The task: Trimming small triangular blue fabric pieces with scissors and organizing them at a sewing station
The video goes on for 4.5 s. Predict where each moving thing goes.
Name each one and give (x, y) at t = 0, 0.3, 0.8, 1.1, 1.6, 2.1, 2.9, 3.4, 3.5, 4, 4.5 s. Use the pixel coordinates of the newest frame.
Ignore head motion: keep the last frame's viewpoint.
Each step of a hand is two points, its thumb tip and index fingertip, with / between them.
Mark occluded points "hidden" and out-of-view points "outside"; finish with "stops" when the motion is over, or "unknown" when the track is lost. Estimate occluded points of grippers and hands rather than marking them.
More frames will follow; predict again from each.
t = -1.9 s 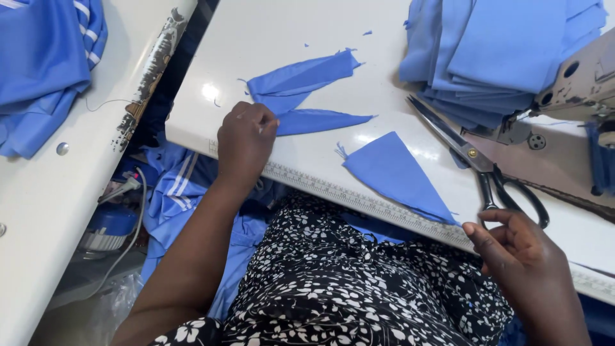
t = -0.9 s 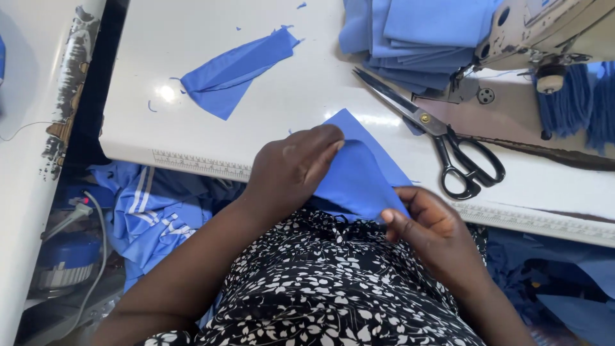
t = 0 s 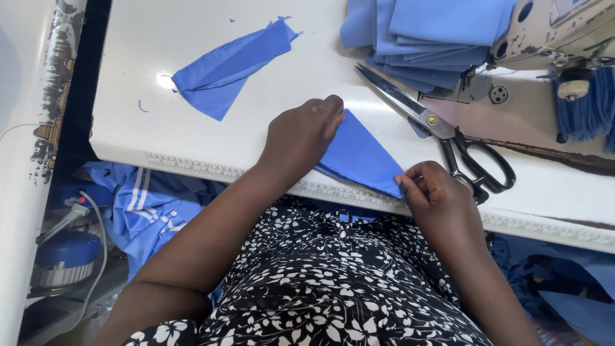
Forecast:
blue fabric triangle: (235, 58) (235, 58) (251, 40) (257, 29) (195, 8) (388, 230) (369, 154) (360, 151) (361, 149) (361, 155) (349, 147)
left hand: (341, 117)/(337, 112) (385, 195)/(381, 139) (247, 56)/(250, 57) (240, 38)/(239, 50) (183, 30)/(188, 44) (377, 193)/(391, 184) (348, 117)/(345, 108) (340, 121)/(333, 105) (343, 124)/(341, 105) (377, 195)/(375, 134) (368, 198)/(369, 132)
right hand: (398, 179)/(404, 180) (399, 181)/(408, 182) (415, 199)/(423, 188) (407, 206)/(412, 201) (393, 219)/(392, 210) (389, 213)/(377, 195) (407, 178)/(409, 168) (399, 177)/(403, 166) (399, 176)/(403, 164) (405, 185)/(420, 174) (357, 215)/(363, 167)

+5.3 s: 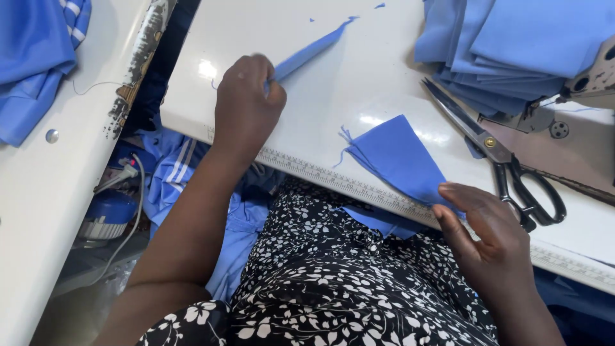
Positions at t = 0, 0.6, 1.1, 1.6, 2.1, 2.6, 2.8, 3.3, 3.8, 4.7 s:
black-handled tailor scissors: (495, 148) (495, 148) (495, 148) (495, 148) (493, 152) (495, 157) (498, 156) (523, 298) (487, 243) (514, 290)
stack of blue fabric triangles: (400, 160) (400, 160) (400, 160) (414, 160) (392, 147) (389, 143) (389, 143) (382, 135) (378, 135) (382, 128)
blue fabric triangle: (298, 60) (409, 185) (414, 163) (415, 160) hidden hidden hidden hidden hidden hidden
left hand: (269, 89)/(268, 86) (407, 142)/(402, 138) (404, 127)/(392, 129) (402, 128)/(398, 113) (409, 162)/(412, 116) (406, 159)/(408, 114) (406, 159)/(407, 114) (398, 167)/(408, 147) (388, 194)/(416, 179) (418, 158)/(420, 154)
right hand: (438, 215)/(442, 190) (441, 232)/(432, 216) (452, 195)/(461, 186) (450, 194)/(460, 187) (529, 217)/(540, 194) (509, 235)/(523, 203) (508, 232)/(521, 203) outside (467, 304)/(522, 297) (506, 345)/(534, 340)

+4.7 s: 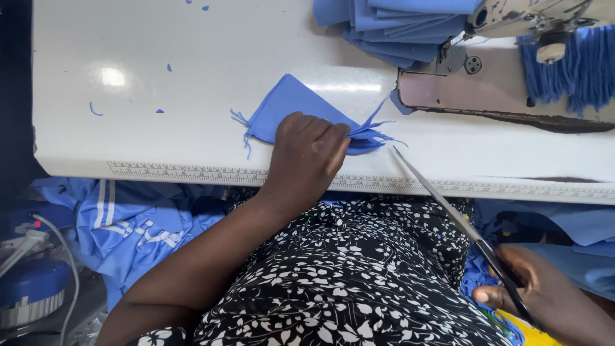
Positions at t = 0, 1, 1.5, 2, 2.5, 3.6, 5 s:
black-handled tailor scissors: (466, 228) (436, 205) (452, 214) (423, 182) (420, 188) (397, 164) (359, 130)
left hand: (346, 136)/(346, 131) (343, 146)/(347, 127) (335, 171)/(350, 147) (332, 180)/(351, 156) (330, 182)/(351, 151) (320, 173)/(330, 142) (321, 171)/(331, 138)
right hand: (469, 283)/(491, 268) (435, 266)/(451, 247) (446, 274)/(491, 269) (417, 247)/(455, 219) (435, 233)/(438, 236) (399, 210)/(435, 217) (369, 177)/(396, 185)

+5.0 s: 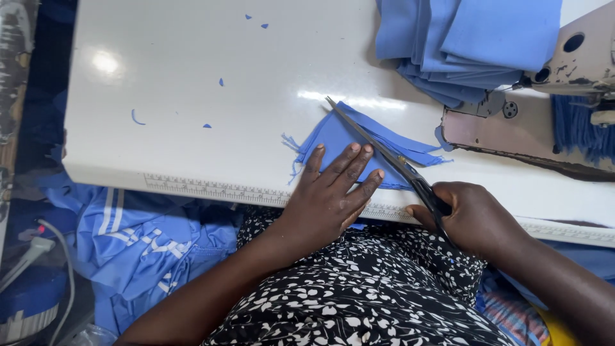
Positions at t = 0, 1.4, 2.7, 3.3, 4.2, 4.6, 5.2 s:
black-handled tailor scissors: (404, 164) (418, 195) (374, 157) (518, 247) (587, 298) (595, 195) outside
stack of blue fabric triangles: (341, 149) (340, 154) (333, 141) (357, 175) (368, 195) (345, 170) (608, 227)
left hand: (363, 201)/(383, 173) (345, 201)/(355, 173) (343, 196)/(351, 169) (380, 159)/(360, 108) (492, 251)/(479, 222) (350, 151)/(314, 138) (603, 204)/(590, 159)
right hand: (410, 211)/(438, 222) (412, 256)/(454, 234) (386, 208)/(420, 222) (485, 299)/(493, 309) (532, 331)/(536, 341) (548, 223)/(558, 231) (590, 248)/(584, 221)

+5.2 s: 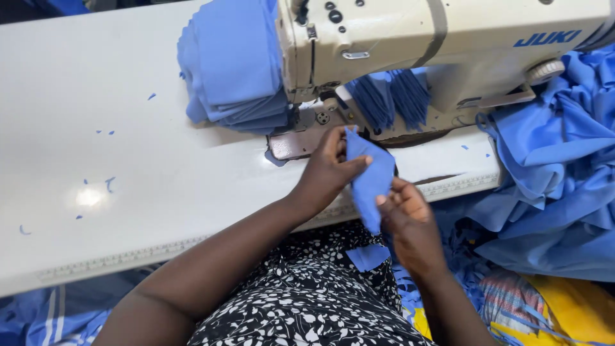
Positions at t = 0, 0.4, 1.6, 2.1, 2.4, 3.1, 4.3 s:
stack of blue fabric triangles: (370, 175) (397, 95) hidden hidden hidden hidden hidden
left hand: (368, 159)/(357, 130) (382, 60)/(373, 73) (124, 191)/(96, 179) (75, 182)/(61, 210) unknown
right hand: (379, 197)/(379, 177) (409, 99)/(415, 82) (432, 187)/(441, 170) (424, 170)/(429, 163) (433, 135)/(439, 153) stops

